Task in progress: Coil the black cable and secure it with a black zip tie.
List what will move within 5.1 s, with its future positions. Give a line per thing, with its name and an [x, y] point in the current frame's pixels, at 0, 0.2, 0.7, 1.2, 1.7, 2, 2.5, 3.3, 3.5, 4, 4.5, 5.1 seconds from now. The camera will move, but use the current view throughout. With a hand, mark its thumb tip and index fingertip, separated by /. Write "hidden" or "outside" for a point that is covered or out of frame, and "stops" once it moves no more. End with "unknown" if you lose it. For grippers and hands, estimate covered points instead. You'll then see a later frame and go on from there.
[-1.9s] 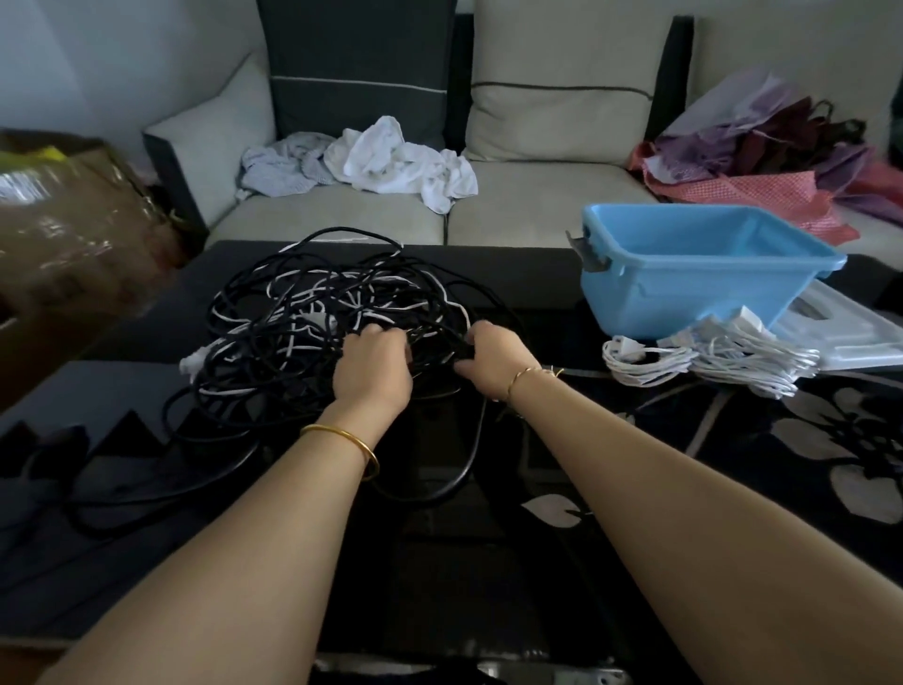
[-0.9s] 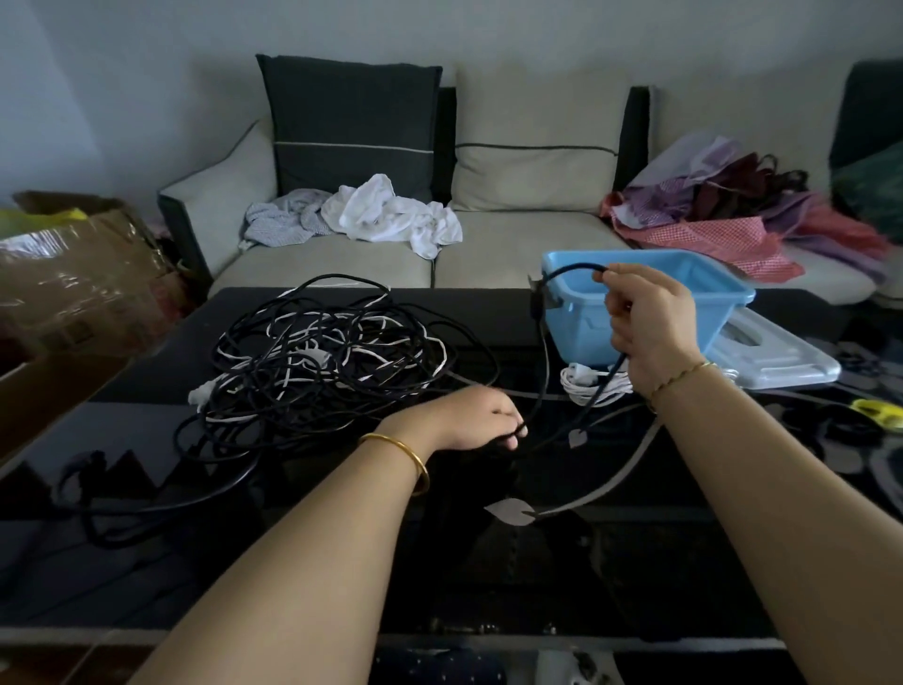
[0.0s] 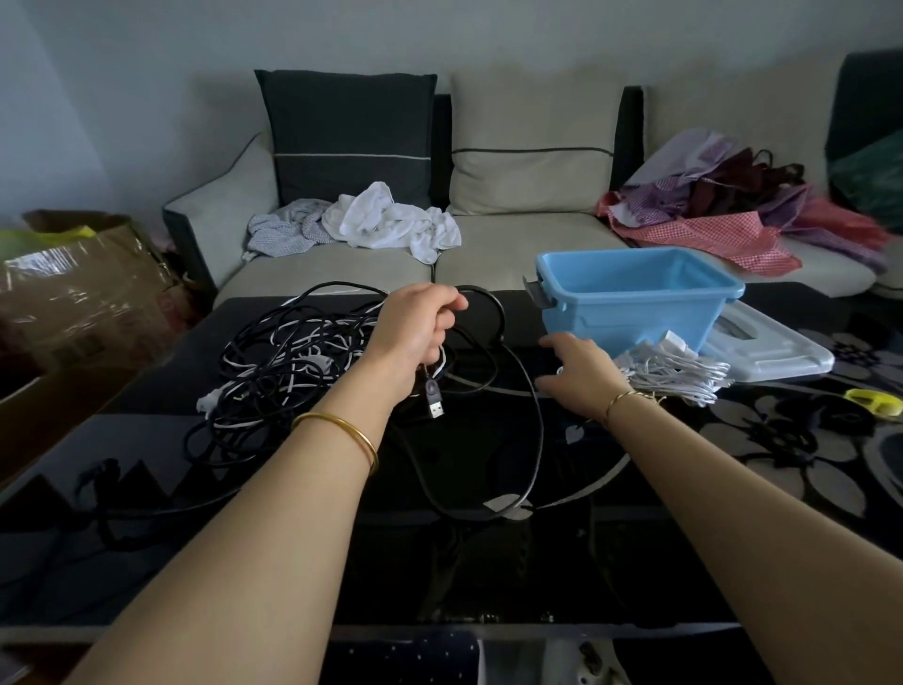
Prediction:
black USB cable: [487, 388] [489, 384] [498, 375] [490, 384] [478, 361] [472, 357] [478, 362] [508, 340] [510, 340] [498, 329] [464, 329] [496, 321]
left hand: [450, 295]/[462, 308] [468, 283]/[479, 295] [489, 277]/[518, 265] [491, 255]/[494, 240] [457, 227]/[461, 211] [445, 247]/[443, 231] [451, 253]/[454, 245] [509, 302]/[511, 325] [529, 323]/[526, 344] [507, 257]/[545, 278] [454, 254]/[463, 258] [500, 290]/[512, 306]
right hand: [541, 380]/[542, 344] [502, 323]/[498, 312] [519, 309]/[500, 324] [471, 377]/[467, 351] [480, 389]/[486, 386] [485, 372]/[475, 371] [493, 360]/[474, 352] [543, 285]/[533, 278] [546, 276]/[536, 271] [538, 313]/[520, 302] [476, 372]/[483, 388] [535, 278]/[526, 263]

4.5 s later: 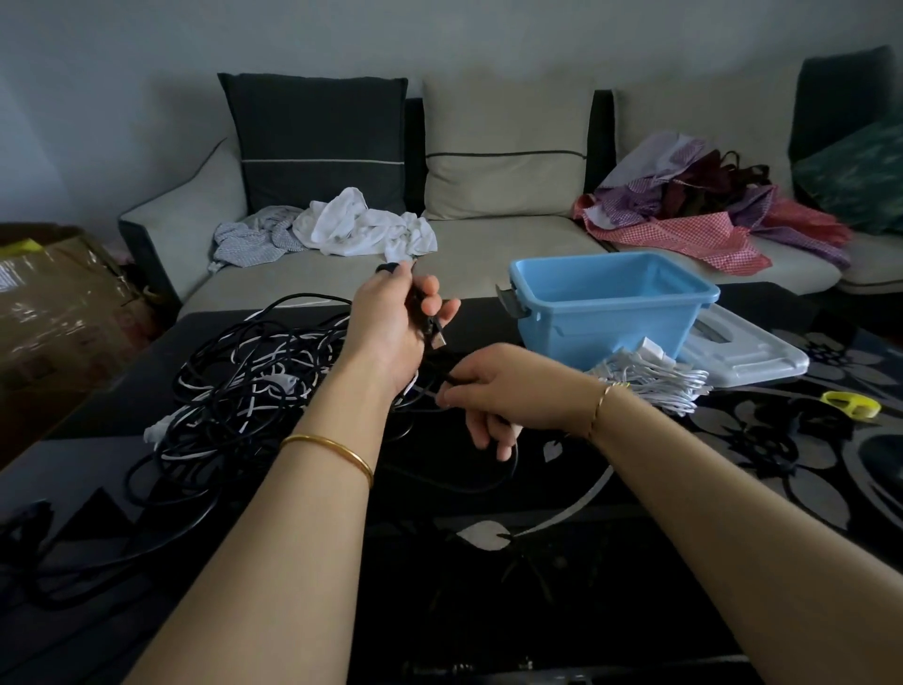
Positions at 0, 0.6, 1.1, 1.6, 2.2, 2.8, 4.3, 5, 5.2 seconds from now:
black USB cable: [427, 346] [462, 336] [438, 310] [366, 325] [370, 339] [356, 362] [370, 352] [378, 316] [352, 319]
left hand: [415, 265]/[424, 270] [465, 303]/[479, 320] [438, 248]/[503, 277] [332, 241]/[354, 252] [346, 274]/[358, 288] [382, 287]/[424, 319] [378, 311]/[378, 336] [361, 255]/[412, 277] [323, 256]/[381, 264]
right hand: [441, 393]/[451, 408] [501, 290]/[491, 274] [471, 287]/[464, 312] [396, 406]/[393, 417] [399, 375]/[418, 384] [408, 294]/[389, 285] [389, 318]/[381, 315] [434, 352]/[422, 356] [411, 404]/[408, 409]

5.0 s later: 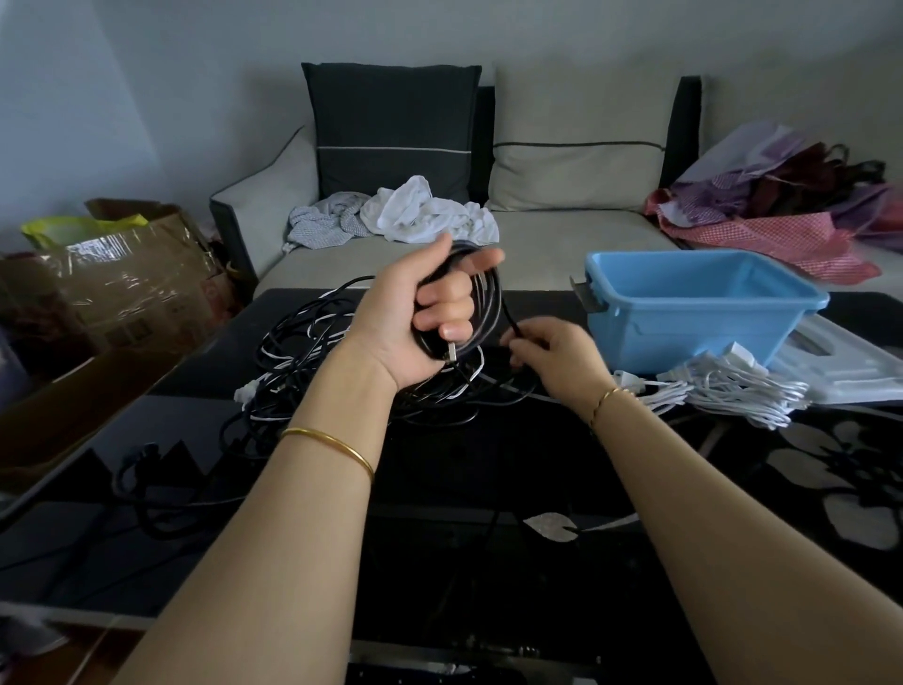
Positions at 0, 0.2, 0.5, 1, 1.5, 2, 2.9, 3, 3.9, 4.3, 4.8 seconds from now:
black USB cable: [463, 299] [438, 300] [444, 319] [455, 309] [455, 364] [447, 352] [436, 304] [425, 303] [474, 352] [479, 323] [432, 321]
left hand: [457, 237]/[507, 261] [418, 236]/[474, 247] [425, 253]/[427, 267] [486, 317]/[464, 318] [497, 321]/[502, 358] [465, 296]/[491, 335] [406, 244]/[467, 249] [401, 249]/[448, 249] [498, 287]/[514, 343] [481, 250]/[529, 300] [397, 238]/[433, 268]
right hand: [510, 340]/[499, 342] [485, 389]/[482, 393] [484, 407]/[489, 401] [503, 349]/[514, 351] [494, 315]/[507, 307] [507, 375]/[498, 366] [470, 364]/[455, 380] [463, 389]/[447, 395] [536, 290]/[521, 287] [517, 304]/[503, 324] [449, 375]/[456, 403]

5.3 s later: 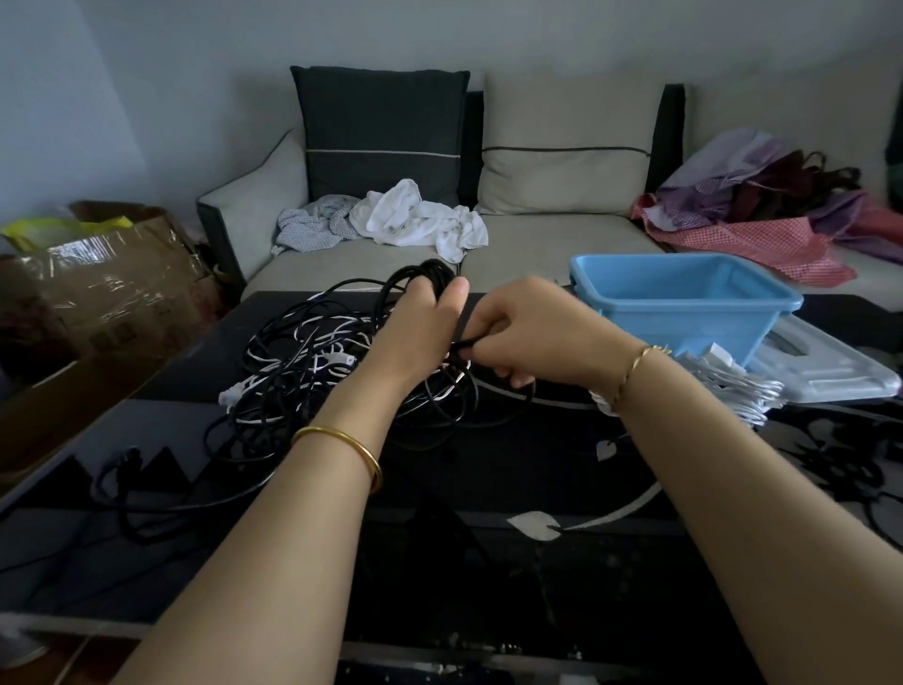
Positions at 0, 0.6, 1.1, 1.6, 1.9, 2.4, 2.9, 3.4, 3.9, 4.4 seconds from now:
black USB cable: [430, 318] [459, 346] [432, 289] [354, 305] [403, 322] [453, 322] [395, 329] [445, 354] [459, 341] [394, 313]
left hand: [458, 276]/[446, 310] [492, 270]/[518, 355] [409, 214]/[466, 242] [302, 263]/[327, 268] [383, 257]/[425, 282] [461, 258]/[499, 279] [358, 250]/[373, 275] [474, 288]/[476, 346] [476, 281]/[502, 307] [383, 258]/[386, 278]
right hand: [473, 349]/[465, 355] [512, 291]/[515, 297] [474, 380]/[462, 380] [474, 357]/[463, 359] [524, 317]/[506, 351] [531, 363]/[522, 406] [419, 389]/[441, 431] [485, 298]/[485, 303] [499, 327]/[502, 354] [428, 385]/[438, 420]

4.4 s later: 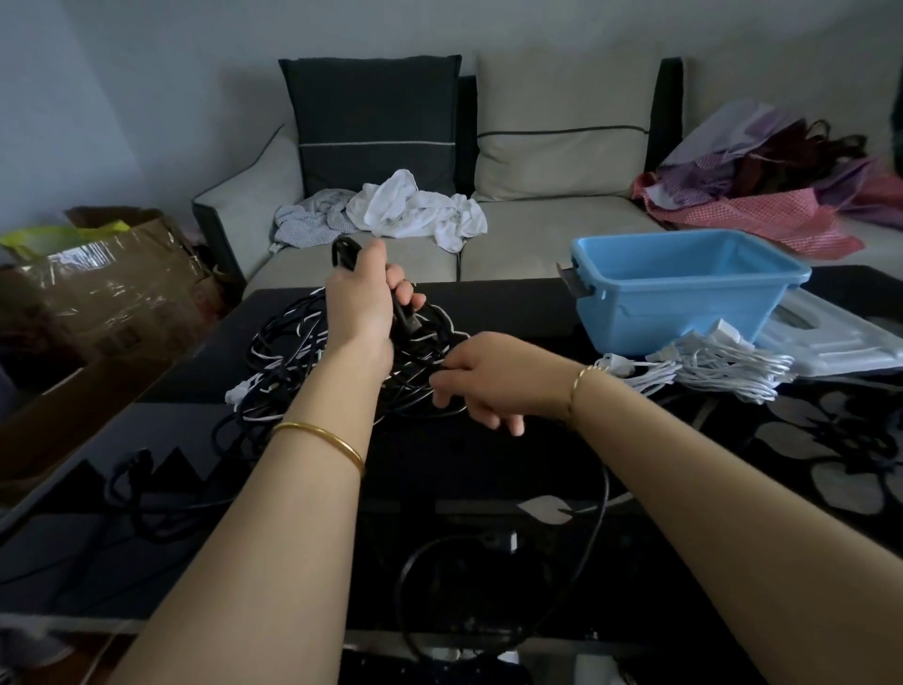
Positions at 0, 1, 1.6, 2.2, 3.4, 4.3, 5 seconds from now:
black USB cable: [395, 304] [454, 343] [416, 317] [444, 313] [582, 325] [677, 372] [798, 390]
left hand: [381, 248]/[385, 268] [480, 291]/[486, 319] [397, 241]/[402, 261] [472, 274]/[468, 317] [584, 274]/[590, 290] [675, 293]/[669, 319] [792, 312]/[787, 329]
right hand: [433, 374]/[445, 409] [502, 279]/[492, 294] [443, 370]/[459, 396] [473, 327]/[458, 321] [608, 274]/[585, 308] [703, 323]/[700, 351] outside/[867, 386]

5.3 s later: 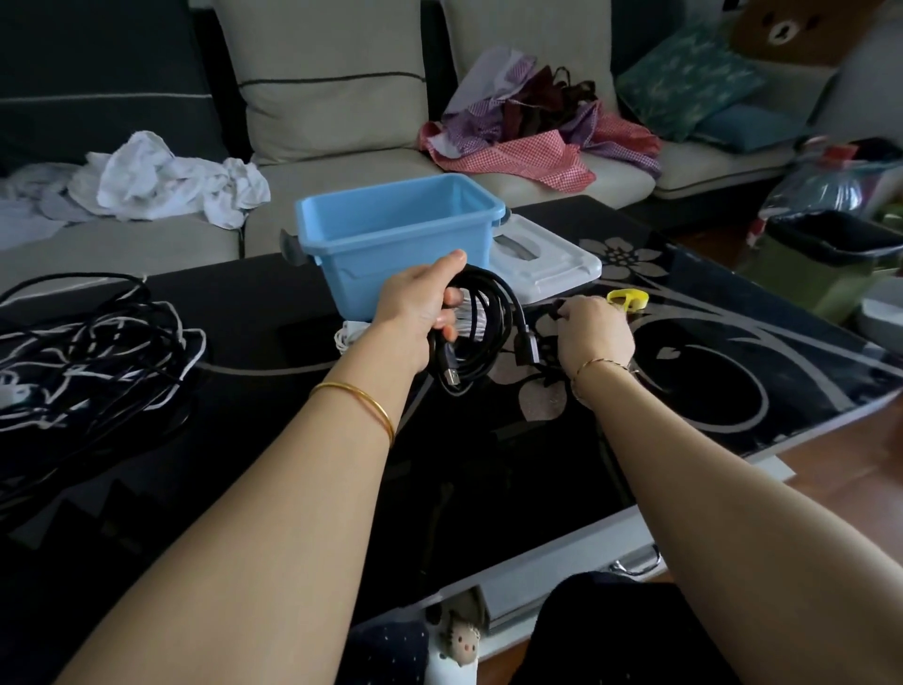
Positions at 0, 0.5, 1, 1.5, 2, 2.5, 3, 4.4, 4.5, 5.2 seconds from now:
black USB cable: [477, 328] [374, 328] [197, 357] [159, 360] [176, 358] [183, 353] [200, 342] [211, 357] [204, 357] [198, 361]
black cable tie: hidden [444, 276] [169, 345] [176, 345] [171, 331] [180, 303] [194, 274] [205, 287] [197, 287] [179, 289]
left hand: [465, 255]/[461, 271] [354, 249]/[356, 268] [167, 265]/[170, 290] [138, 265]/[145, 295] [152, 257]/[157, 293] [151, 254]/[162, 285] [167, 239]/[192, 237] [190, 262]/[207, 290] [180, 264]/[197, 294] [171, 250]/[188, 293]
right hand: [576, 315]/[567, 312] [450, 264]/[450, 279] [176, 344]/[164, 346] [164, 339]/[160, 338] [176, 338]/[197, 352] [194, 313]/[209, 304] [214, 290]/[217, 282] [197, 305]/[218, 288] [190, 313]/[220, 286] [199, 306]/[189, 293]

